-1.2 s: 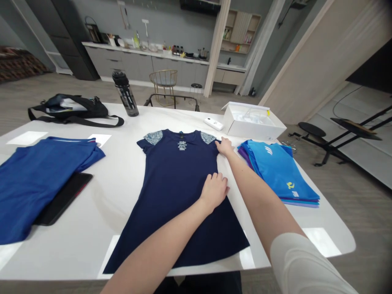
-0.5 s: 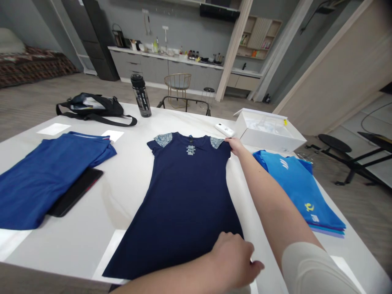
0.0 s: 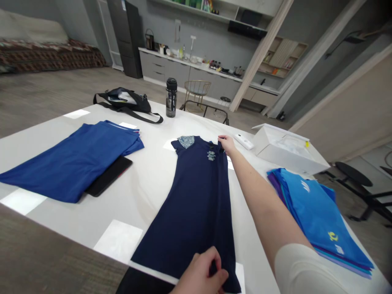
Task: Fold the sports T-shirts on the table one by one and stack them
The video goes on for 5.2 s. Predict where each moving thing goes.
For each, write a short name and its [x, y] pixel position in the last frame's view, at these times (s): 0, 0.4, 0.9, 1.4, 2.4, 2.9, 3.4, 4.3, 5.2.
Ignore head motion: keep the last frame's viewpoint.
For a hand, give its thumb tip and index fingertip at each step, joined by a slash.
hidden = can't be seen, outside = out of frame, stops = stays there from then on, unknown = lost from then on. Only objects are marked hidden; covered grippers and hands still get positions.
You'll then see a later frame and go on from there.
navy T-shirt with patterned shoulders: [197, 200] [197, 199] [197, 197] [195, 199] [199, 193] [202, 203] [204, 207] [190, 198] [196, 193]
left hand: [225, 274]/[222, 272] [209, 260]/[213, 257] [207, 254]/[214, 253] [209, 243]/[214, 235] [231, 197]/[230, 187] [238, 258]/[235, 226] outside [176, 157]/[174, 154] [187, 160]/[186, 156]
right hand: [217, 139]/[217, 137] [212, 142]/[217, 142] [214, 143]/[215, 146] [211, 163]/[214, 156] [200, 270]/[206, 235] outside/[200, 291] outside [178, 147]/[177, 146] [200, 131]/[196, 135]

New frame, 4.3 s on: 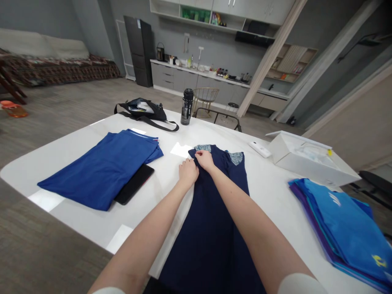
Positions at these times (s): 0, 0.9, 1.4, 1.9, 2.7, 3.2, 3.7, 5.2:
navy T-shirt with patterned shoulders: [211, 208] [217, 203] [225, 206] [229, 205] [233, 215] [236, 218] [245, 225] [240, 222]
left hand: [196, 166]/[193, 162] [207, 169]/[205, 164] [214, 178]/[213, 170] [212, 202]/[212, 199] [200, 257]/[205, 252] outside outside outside/[212, 283]
right hand: [196, 155]/[195, 154] [219, 139]/[214, 143] [216, 150]/[216, 150] [231, 154]/[230, 156] [228, 171]/[228, 166] [241, 232]/[237, 225] [258, 291]/[248, 273] outside

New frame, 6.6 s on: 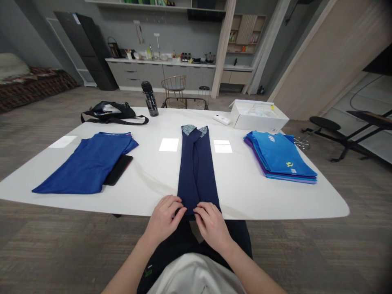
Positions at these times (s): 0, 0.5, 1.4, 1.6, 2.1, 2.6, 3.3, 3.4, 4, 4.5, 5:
navy T-shirt with patterned shoulders: [197, 167] [199, 168] [200, 166] [200, 165] [198, 162] [198, 167] [199, 178] [198, 175] [198, 160] [197, 148] [197, 153]
left hand: [183, 205]/[185, 205] [197, 170]/[193, 159] [206, 144]/[201, 138] [205, 147]/[201, 141] [196, 203]/[198, 184] [182, 216]/[195, 205] [188, 237]/[200, 236] [190, 230]/[200, 230] [194, 166]/[197, 166] [192, 129]/[192, 128] [195, 139]/[196, 134]
right hand: [199, 214]/[193, 211] [194, 215]/[195, 211] [196, 194]/[190, 185] [196, 194]/[190, 186] [197, 207]/[193, 194] [209, 218]/[193, 209] [216, 237]/[200, 232] [215, 230]/[200, 227] [207, 166]/[199, 167] [199, 131]/[195, 131] [197, 138]/[195, 134]

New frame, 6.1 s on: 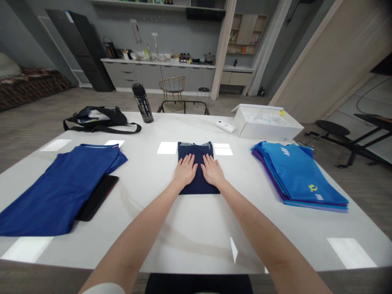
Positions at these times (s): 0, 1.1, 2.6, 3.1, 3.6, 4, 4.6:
navy T-shirt with patterned shoulders: [198, 170] [199, 179] [202, 169] hidden outside [318, 166] [333, 160]
left hand: [196, 165]/[194, 156] [193, 198]/[195, 183] [189, 146]/[188, 146] [239, 153]/[235, 145] [340, 137]/[335, 137] [283, 144]/[279, 143] [254, 154]/[257, 151]
right hand: [201, 165]/[203, 156] [205, 196]/[201, 184] [209, 149]/[211, 148] [287, 162]/[274, 154] outside/[385, 137] [303, 147]/[300, 146] [278, 152]/[275, 147]

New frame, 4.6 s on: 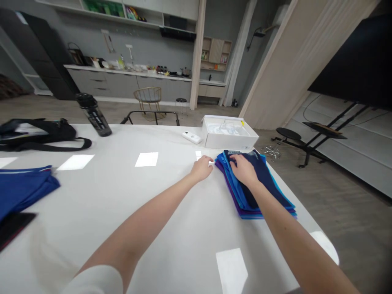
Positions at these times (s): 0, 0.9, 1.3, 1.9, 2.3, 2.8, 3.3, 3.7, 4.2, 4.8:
navy T-shirt with patterned shoulders: [260, 174] [254, 190] stops
royal blue polo shirt with striped collar: [21, 188] [21, 188] outside outside outside [24, 232] [74, 253] [85, 237] [95, 232] [137, 221]
left hand: [211, 166]/[215, 162] outside [4, 190]/[9, 190] unknown
right hand: [232, 163]/[230, 158] outside [30, 212]/[32, 214] outside outside [66, 143]/[102, 142] [122, 220]/[141, 214] [127, 167]/[139, 160] [144, 183]/[151, 146] [180, 200]/[179, 186]

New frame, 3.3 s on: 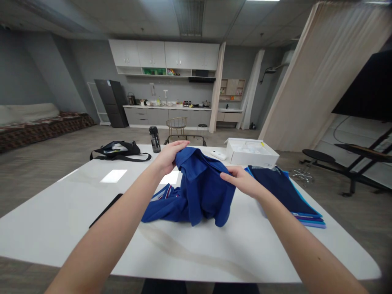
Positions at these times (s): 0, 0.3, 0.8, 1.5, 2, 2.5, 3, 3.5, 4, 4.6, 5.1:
royal blue polo shirt with striped collar: [197, 189] [198, 188] [195, 193] [208, 195] [201, 230] [204, 237] [193, 218] [195, 233] [191, 228] [192, 213] [196, 217]
left hand: [190, 143]/[189, 143] [185, 157]/[186, 146] [201, 154]/[200, 151] [187, 207]/[195, 201] [170, 212]/[167, 213] [153, 220]/[143, 228] [128, 200]/[129, 179] [157, 192]/[162, 191] [160, 186]/[161, 181] [162, 170]/[164, 147] [158, 192]/[172, 186]
right hand: [219, 175]/[218, 181] [221, 156]/[217, 157] [211, 172]/[213, 154] [236, 174]/[232, 171] [218, 283]/[209, 266] [174, 201]/[178, 188] [197, 180]/[196, 179] unknown

